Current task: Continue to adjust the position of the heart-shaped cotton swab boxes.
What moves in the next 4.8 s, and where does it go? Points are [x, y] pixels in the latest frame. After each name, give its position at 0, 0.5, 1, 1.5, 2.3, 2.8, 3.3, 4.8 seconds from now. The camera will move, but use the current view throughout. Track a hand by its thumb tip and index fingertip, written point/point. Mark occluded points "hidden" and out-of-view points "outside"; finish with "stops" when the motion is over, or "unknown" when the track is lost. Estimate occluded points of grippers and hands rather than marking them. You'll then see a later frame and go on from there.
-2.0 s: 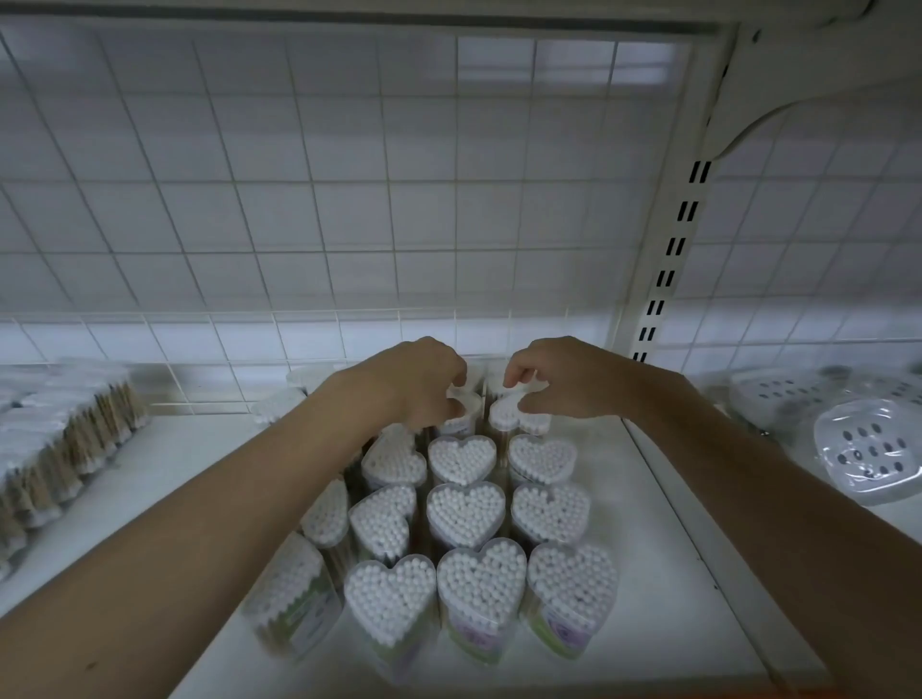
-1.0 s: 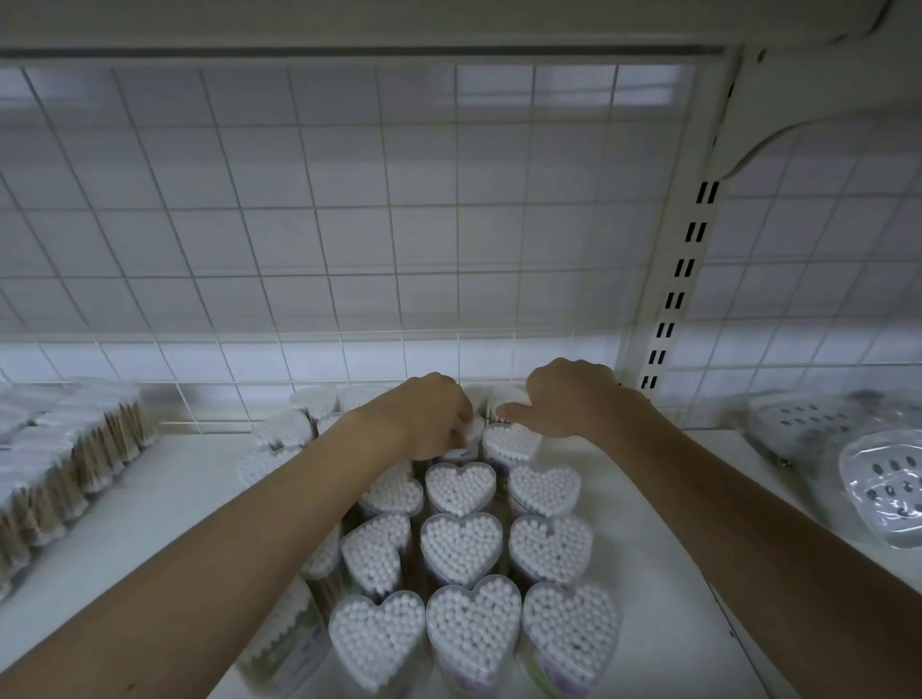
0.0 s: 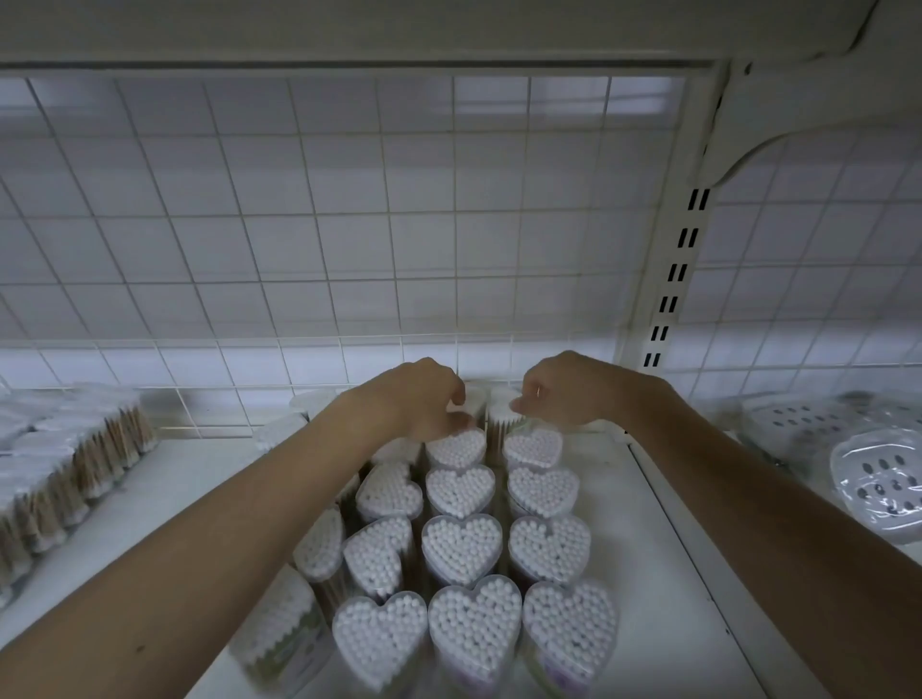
heart-shaped cotton swab box: [504, 411] [505, 410] [506, 409] [526, 398] [527, 348] [515, 363] [516, 371] [514, 410]
left hand: [476, 415]/[463, 395] [483, 403]/[460, 389] [471, 420]/[469, 384] [470, 417]/[472, 384] [472, 416]/[471, 384] [474, 415]/[471, 385] [472, 415]/[480, 381] [478, 407]/[475, 388]
right hand: [508, 402]/[532, 410] [492, 412]/[488, 390] [488, 434]/[508, 393] [514, 389]/[503, 361] [536, 335]/[535, 312] [509, 380]/[509, 319] [512, 398]/[527, 353] [502, 407]/[510, 389]

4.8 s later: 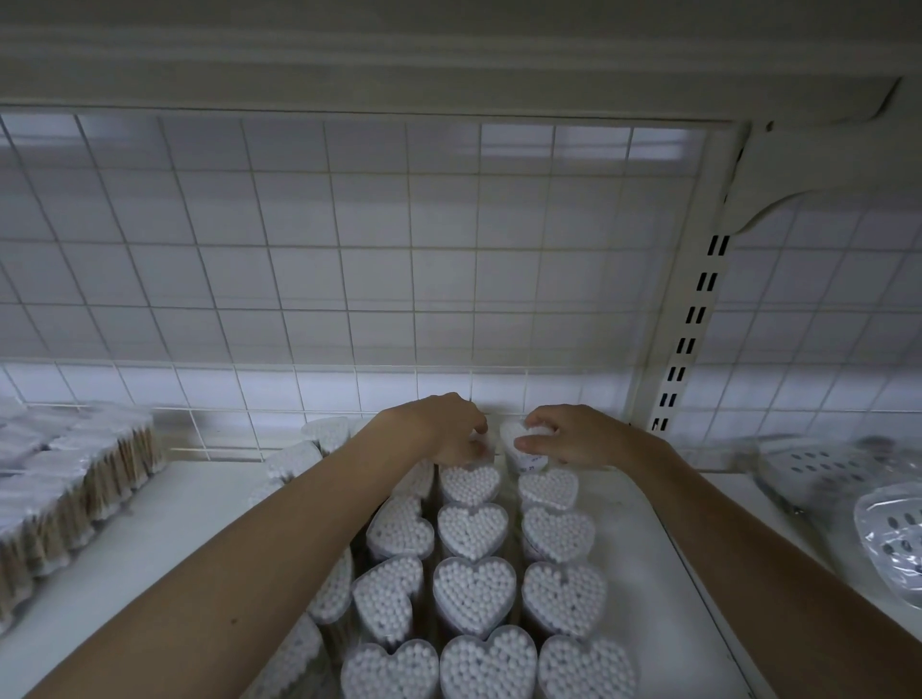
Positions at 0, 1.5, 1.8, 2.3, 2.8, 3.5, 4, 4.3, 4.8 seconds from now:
heart-shaped cotton swab box: [390, 673] [390, 673] [390, 673] [390, 673] [390, 673] outside outside outside outside
heart-shaped cotton swab box: [294, 660] [294, 660] [294, 660] [294, 660] [267, 679] [278, 679] outside outside outside
left hand: [490, 441]/[486, 420] [501, 467]/[491, 458] [505, 524]/[501, 502] [267, 605]/[298, 557] [235, 680]/[266, 631] outside/[278, 667] outside/[287, 653] outside/[230, 692] outside/[208, 681]
right hand: [514, 441]/[521, 421] [544, 460]/[536, 432] [541, 536]/[526, 492] [387, 641]/[374, 575] outside/[370, 669] outside/[399, 673] outside/[354, 672] outside outside

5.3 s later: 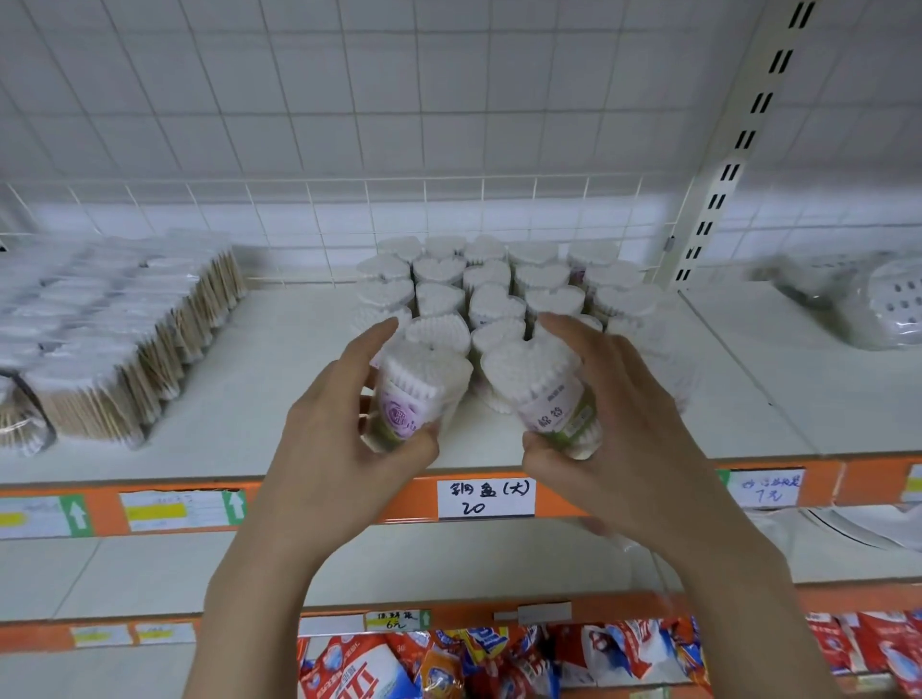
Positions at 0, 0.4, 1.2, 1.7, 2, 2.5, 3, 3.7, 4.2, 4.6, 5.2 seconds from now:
heart-shaped cotton swab box: [543, 392] [522, 396] [512, 407] stops
heart-shaped cotton swab box: [416, 393] [427, 407] [437, 406] [438, 403] [435, 405] [435, 405] [444, 405] [445, 406] [432, 406] stops
heart-shaped cotton swab box: [498, 339] [498, 339] [498, 339] [498, 339] [498, 339] [498, 339] [498, 339] [498, 339] [498, 339] [497, 338] [537, 272]
heart-shaped cotton swab box: [438, 333] [438, 333] [438, 333] [438, 333] [438, 333] [438, 333] [438, 333] [438, 333] [438, 333] [448, 332] [445, 295]
left hand: [438, 433]/[414, 322] [444, 440]/[419, 366] [434, 448]/[428, 382] [459, 430]/[434, 372] [445, 342]/[424, 317] [470, 324]/[440, 297] [480, 404]/[464, 353] [471, 401]/[467, 353] [452, 317]/[442, 296] [469, 350]/[433, 321] [465, 295]/[468, 234]
right hand: [525, 446]/[537, 320] [512, 443]/[529, 360] [523, 443]/[537, 391] [509, 412]/[524, 384] [529, 342]/[536, 335] [472, 338]/[503, 301] [471, 342]/[487, 301] [480, 426]/[480, 366] [476, 324]/[487, 305] [478, 363]/[481, 314] [524, 259]/[497, 215]

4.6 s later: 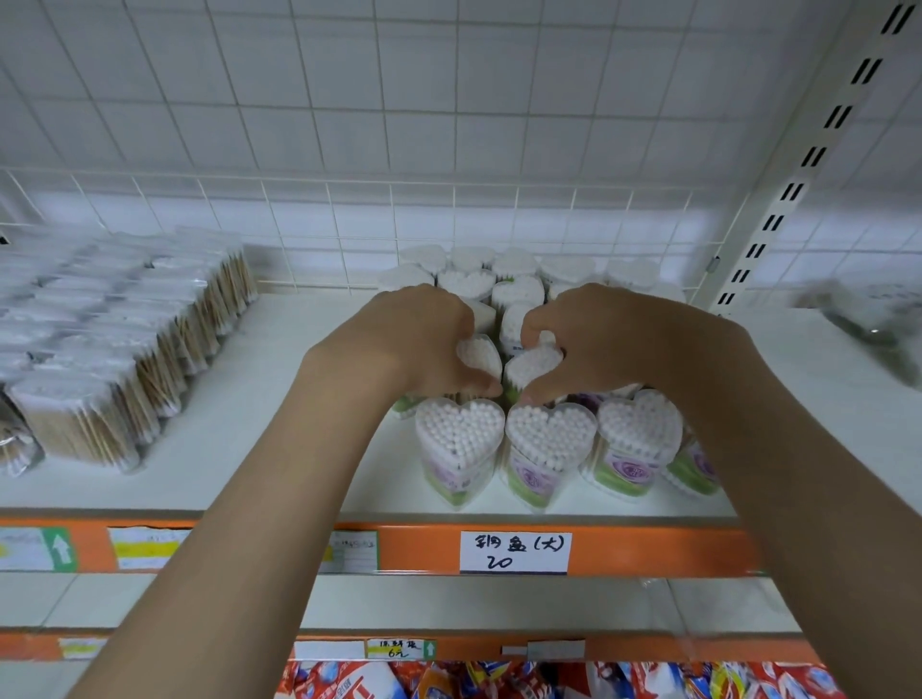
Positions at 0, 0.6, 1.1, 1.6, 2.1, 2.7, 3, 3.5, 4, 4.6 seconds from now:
heart-shaped cotton swab box: [532, 369] [590, 305] [593, 287] [600, 280] [598, 289] [593, 287] [564, 319] [533, 372] [539, 376] [540, 381]
heart-shaped cotton swab box: [478, 362] [482, 324] [474, 282] [449, 324] [473, 356] [468, 369] [466, 368] [469, 366] [469, 362] [462, 369]
left hand: [501, 384]/[461, 346] [505, 326]/[507, 255] [454, 334]/[471, 248] [453, 343]/[476, 279] [475, 362]/[522, 310] [463, 399]/[508, 340] [456, 385]/[494, 338] [481, 362]/[452, 365] [491, 369]/[492, 340] [486, 312]/[471, 300]
right hand: [510, 397]/[513, 340] [576, 292]/[546, 238] [610, 311]/[596, 230] [608, 327]/[580, 242] [568, 321]/[562, 242] [572, 332]/[566, 221] [545, 349]/[565, 249] [502, 381]/[526, 312] [515, 376]/[512, 338] [502, 331]/[521, 304]

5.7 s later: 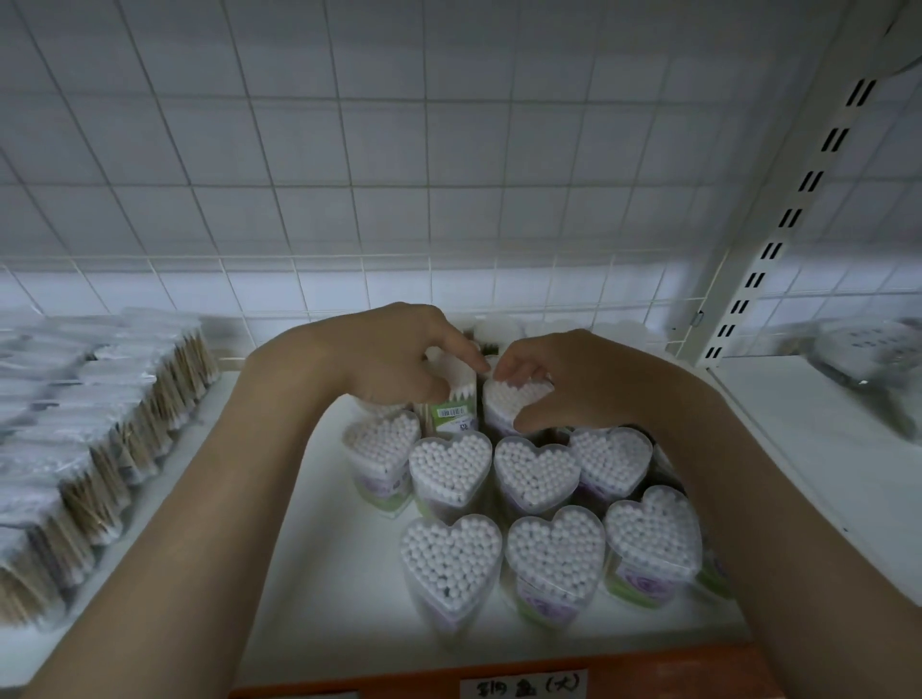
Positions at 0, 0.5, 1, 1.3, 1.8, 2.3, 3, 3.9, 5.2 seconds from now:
heart-shaped cotton swab box: [451, 395] [439, 368] [455, 336] [464, 340] [472, 357] [460, 380] [463, 399] [450, 408] [450, 408]
left hand: [449, 392]/[504, 374] [449, 377]/[459, 326] [447, 394]/[446, 310] [470, 395]/[461, 298] [475, 397]/[484, 290] [475, 412]/[444, 348] [484, 405]/[462, 365] [475, 360]/[462, 357] [468, 370]/[465, 341]
right hand: [512, 423]/[487, 376] [514, 400]/[502, 367] [511, 401]/[500, 371] [521, 399]/[509, 369] [515, 406]/[507, 374] [515, 411]/[512, 380] [504, 413]/[502, 375] [518, 351]/[505, 337] [491, 356]/[498, 333]

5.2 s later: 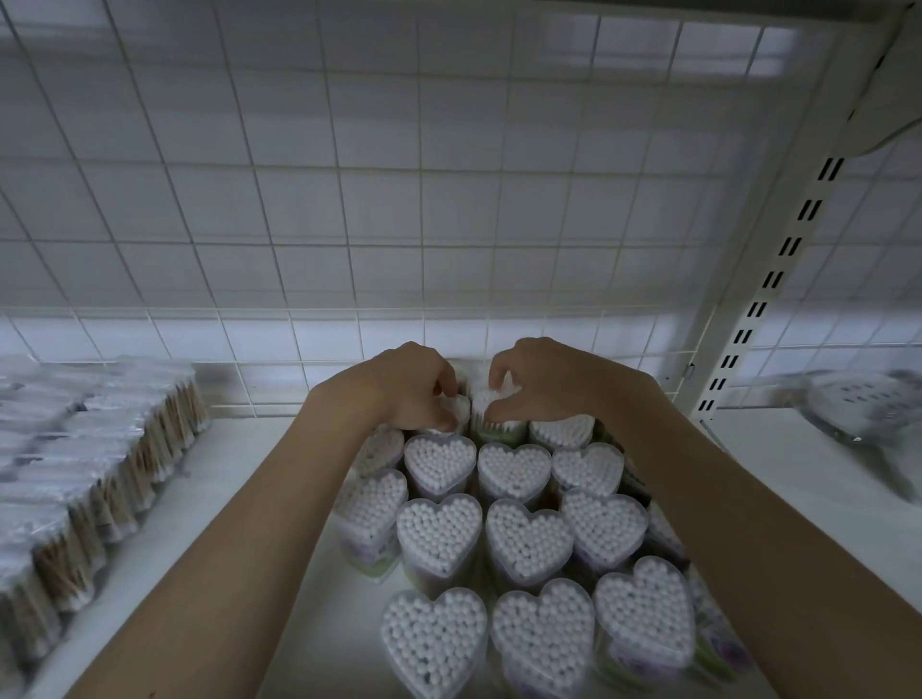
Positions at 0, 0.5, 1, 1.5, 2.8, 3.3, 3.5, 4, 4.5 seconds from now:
heart-shaped cotton swab box: [500, 411] [516, 355] [520, 377] [499, 360] [500, 421] stops
heart-shaped cotton swab box: [476, 406] [476, 406] [476, 406] [476, 406] [476, 406] [470, 379] [473, 377] [484, 374] [488, 368]
left hand: [459, 424]/[457, 393] [457, 425]/[458, 394] [457, 427]/[459, 392] [458, 421]/[456, 390] [461, 415]/[457, 397] [447, 375]/[434, 357] [455, 381]/[430, 369] [471, 378]/[435, 372] [465, 374]/[437, 369]
right hand: [483, 411]/[490, 386] [524, 314]/[512, 310] [513, 412]/[536, 346] [482, 391]/[509, 334] [489, 400]/[497, 381] [497, 391]/[464, 368] [484, 396]/[463, 367] [481, 391]/[480, 372] [491, 370]/[507, 350]

